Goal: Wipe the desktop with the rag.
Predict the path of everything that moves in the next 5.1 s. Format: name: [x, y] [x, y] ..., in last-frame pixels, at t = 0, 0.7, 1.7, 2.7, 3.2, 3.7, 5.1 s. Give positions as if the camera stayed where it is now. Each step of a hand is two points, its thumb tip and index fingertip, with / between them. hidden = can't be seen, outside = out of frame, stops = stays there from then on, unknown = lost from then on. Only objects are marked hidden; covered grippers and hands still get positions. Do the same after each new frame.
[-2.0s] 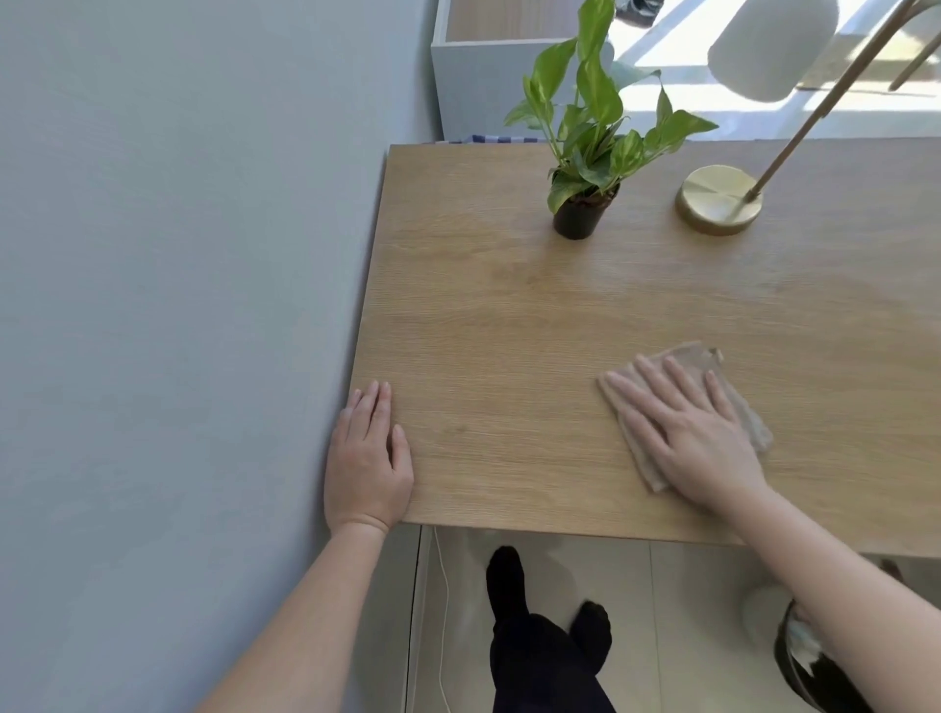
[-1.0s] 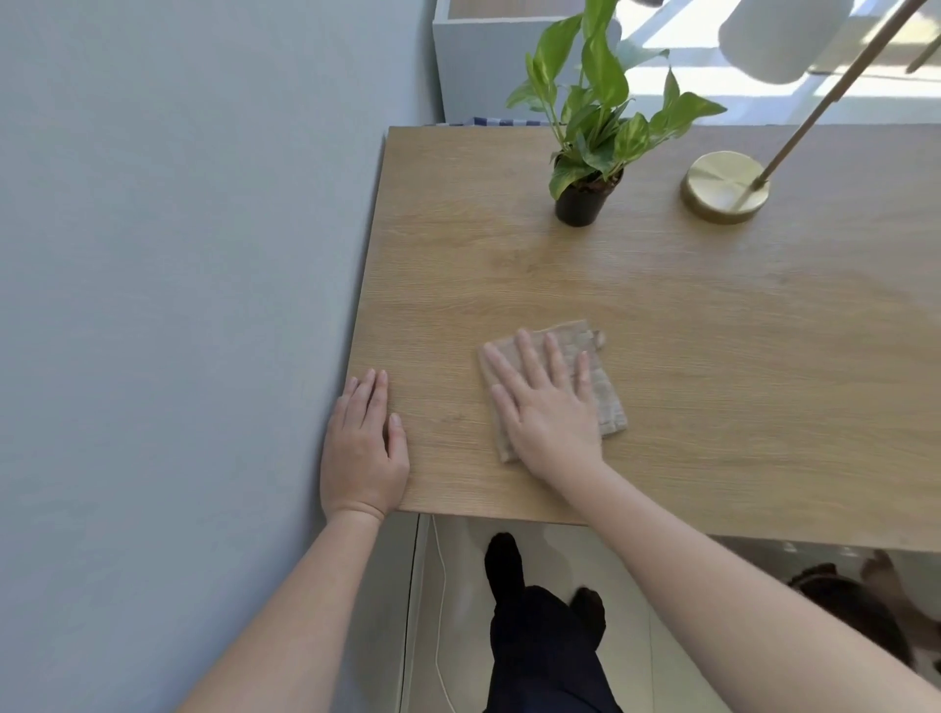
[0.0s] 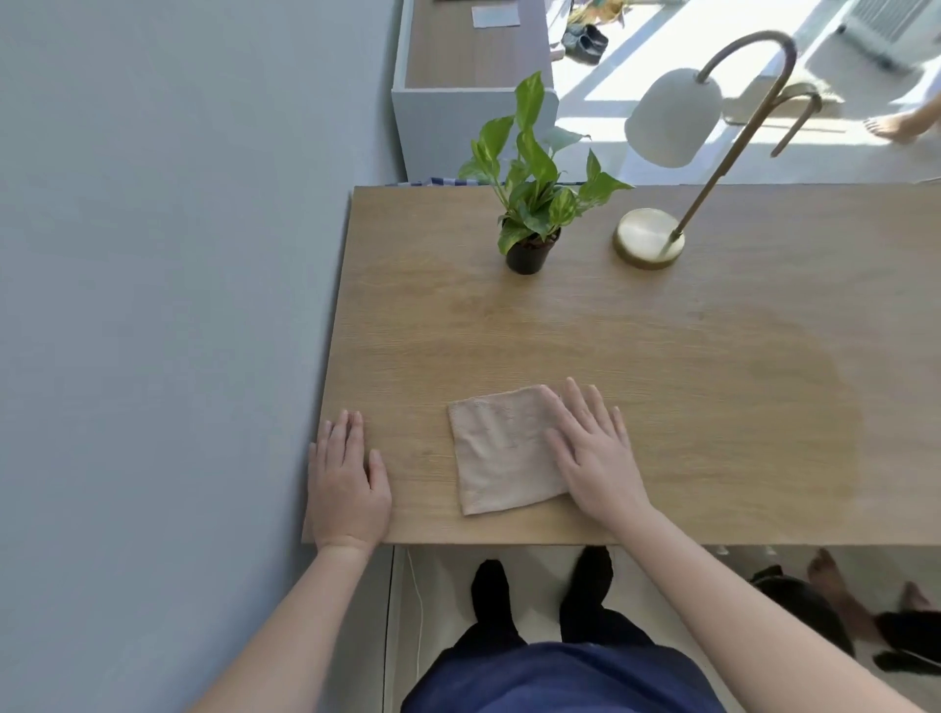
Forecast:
beige cloth rag: [513, 448] [455, 403] [377, 491] [362, 395] [373, 288] [464, 301] [496, 390]
left hand: [371, 453]/[355, 420] [473, 398]/[439, 359] [407, 473]/[374, 433] [385, 385]/[344, 357] [394, 278]/[356, 255] [493, 295]/[463, 263] [460, 384]/[441, 355]
right hand: [555, 428]/[547, 386] [605, 430]/[607, 389] [601, 425]/[601, 385] [597, 387]/[597, 348] [595, 382]/[595, 344] [599, 379]/[600, 341] [546, 382]/[541, 339]

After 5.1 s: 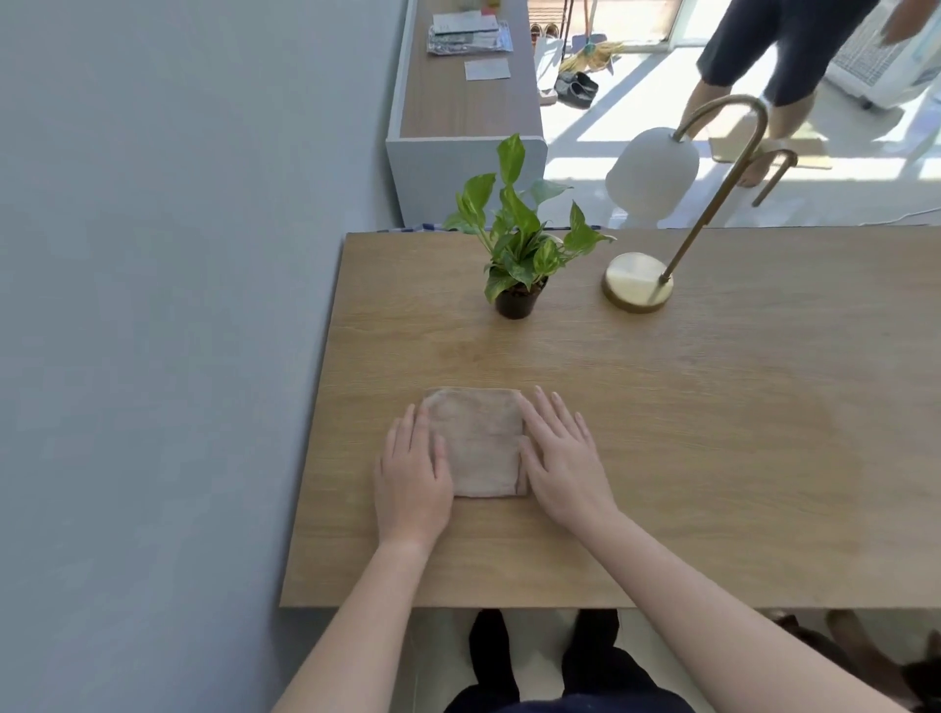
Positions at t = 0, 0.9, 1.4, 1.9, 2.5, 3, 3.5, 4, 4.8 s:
beige cloth rag: [476, 442] [618, 390] [639, 373] [724, 350] [776, 420] [836, 493] [923, 513] [840, 506] [720, 399]
left hand: [439, 437]/[422, 405] [446, 450]/[414, 416] [506, 430]/[472, 399] [577, 425]/[541, 388] [608, 421]/[572, 388] [661, 429]/[628, 388] [654, 433]/[625, 392] [533, 447]/[506, 410] [481, 461]/[453, 424]
right hand: [527, 435]/[522, 390] [587, 383]/[586, 346] [614, 367]/[607, 333] [707, 345]/[697, 313] [761, 410]/[758, 371] [824, 471]/[834, 434] [910, 484]/[928, 459] [822, 479]/[851, 451] [694, 387]/[691, 354]

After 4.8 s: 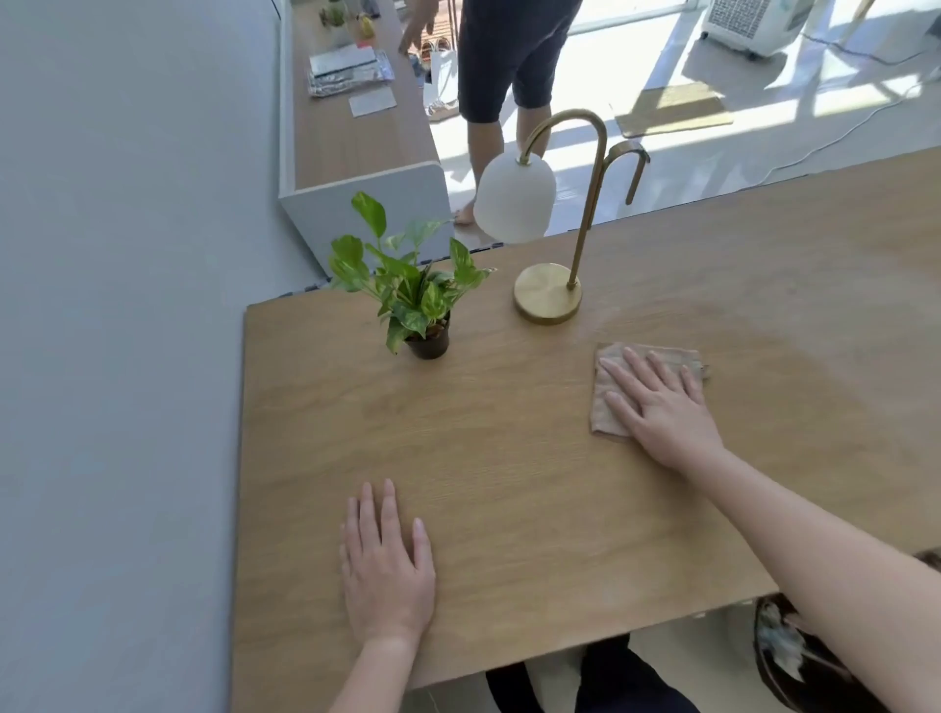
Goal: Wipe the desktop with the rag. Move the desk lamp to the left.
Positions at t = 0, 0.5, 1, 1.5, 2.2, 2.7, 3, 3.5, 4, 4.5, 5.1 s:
beige cloth rag: [648, 391] [615, 442] [612, 479] [623, 457] [519, 579] stops
brass desk lamp with white shade: [587, 221] [587, 221] [587, 221] [587, 221] [587, 221] [587, 221] [587, 221] [587, 221] [580, 208] [579, 219] [607, 290]
left hand: [416, 522]/[384, 487] [410, 519]/[378, 484] [410, 524]/[378, 488] [413, 524]/[380, 487] [378, 569]/[346, 529] [387, 520]/[374, 488] [424, 392]/[415, 361] [518, 161]/[499, 134] [560, 114]/[549, 102] [553, 133]/[550, 113] [579, 216]/[579, 193]
right hand: [612, 393]/[605, 358] [591, 456]/[570, 417] [578, 502]/[560, 457] [582, 465]/[580, 421] [475, 615]/[455, 562] [508, 535]/[495, 504] [555, 404]/[548, 392] [567, 266]/[584, 240] [565, 254]/[567, 249] [572, 268]/[581, 281] [596, 340]/[604, 355]

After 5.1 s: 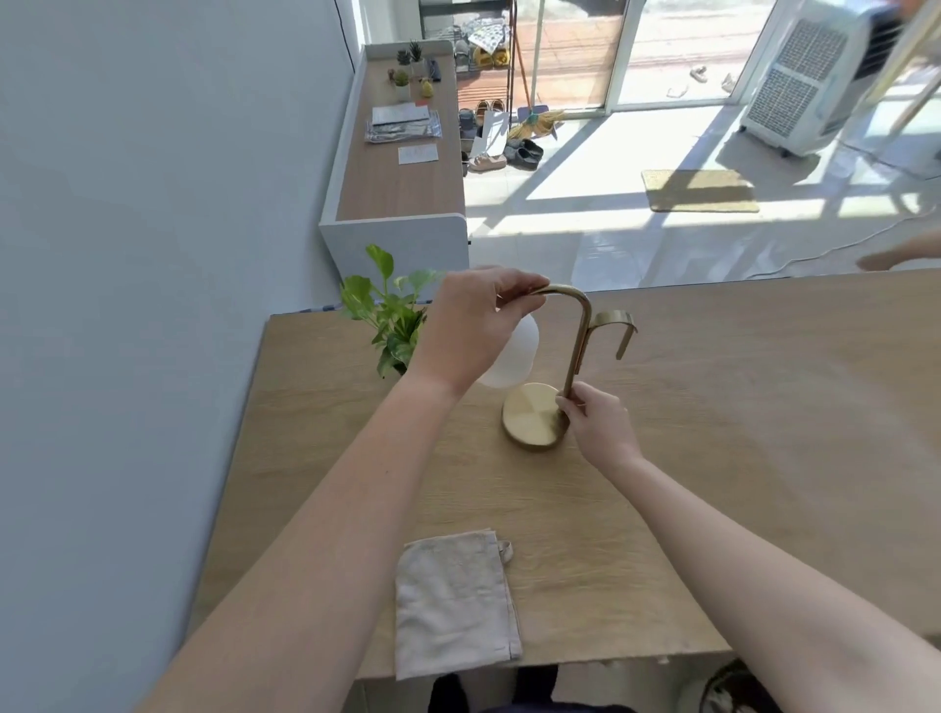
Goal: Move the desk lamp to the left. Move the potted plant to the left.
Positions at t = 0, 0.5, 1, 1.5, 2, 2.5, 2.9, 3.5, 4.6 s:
brass desk lamp with white shade: [576, 359] [581, 414] [573, 431] [578, 432] [585, 436] [579, 441] stops
green plant in dark pot: [396, 326] [396, 326] [396, 326] [396, 326] [396, 326] [396, 326] [396, 326] [396, 326] [373, 349]
left hand: [537, 300]/[541, 282] [529, 377]/[538, 356] [513, 405]/[523, 382] [528, 408]/[538, 383] [528, 407]/[530, 377] [321, 432]/[334, 418] [314, 422]/[342, 418] [347, 337]/[376, 347] [313, 358]/[352, 363]
right hand: [562, 401]/[567, 415] [563, 462]/[568, 480] [556, 477]/[557, 494] [557, 473]/[559, 487] [556, 480]/[563, 476] [468, 492]/[465, 484] [409, 445]/[418, 412] [424, 406]/[437, 363] [427, 390]/[410, 377]

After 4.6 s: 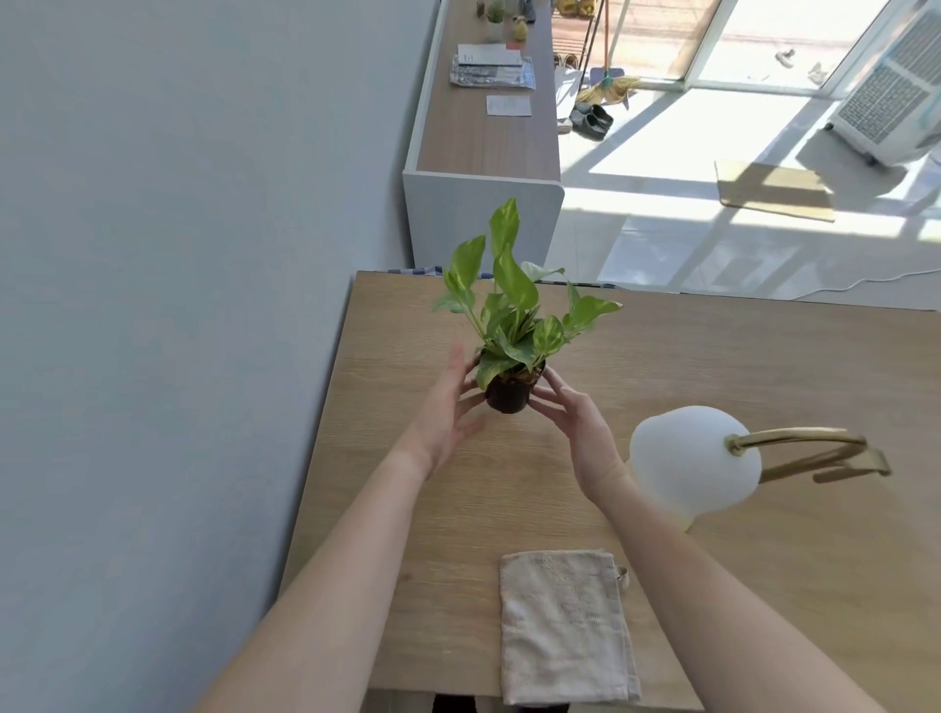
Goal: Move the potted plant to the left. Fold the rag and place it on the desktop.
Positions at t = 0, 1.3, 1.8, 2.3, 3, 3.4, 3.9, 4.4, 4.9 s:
beige cloth rag: [566, 625] [566, 625] [566, 625] [566, 625] [570, 633] [711, 628] [819, 704] [795, 630] [781, 621]
green plant in dark pot: [515, 337] [516, 478] [508, 467] stops
left hand: [466, 343]/[493, 351] [482, 511]/[488, 486] [468, 495]/[479, 475] [493, 564]/[488, 549] [529, 596]/[532, 601] [685, 645]/[687, 655] [780, 678]/[778, 682] [767, 588]/[750, 546] [772, 670]/[755, 581]
right hand: [567, 390]/[540, 372] [580, 543]/[553, 493] [561, 538]/[543, 487] [599, 562]/[589, 555] [622, 597]/[621, 594] [788, 634]/[782, 625] [888, 680]/[884, 678] [843, 578]/[836, 547] [797, 644]/[792, 588]

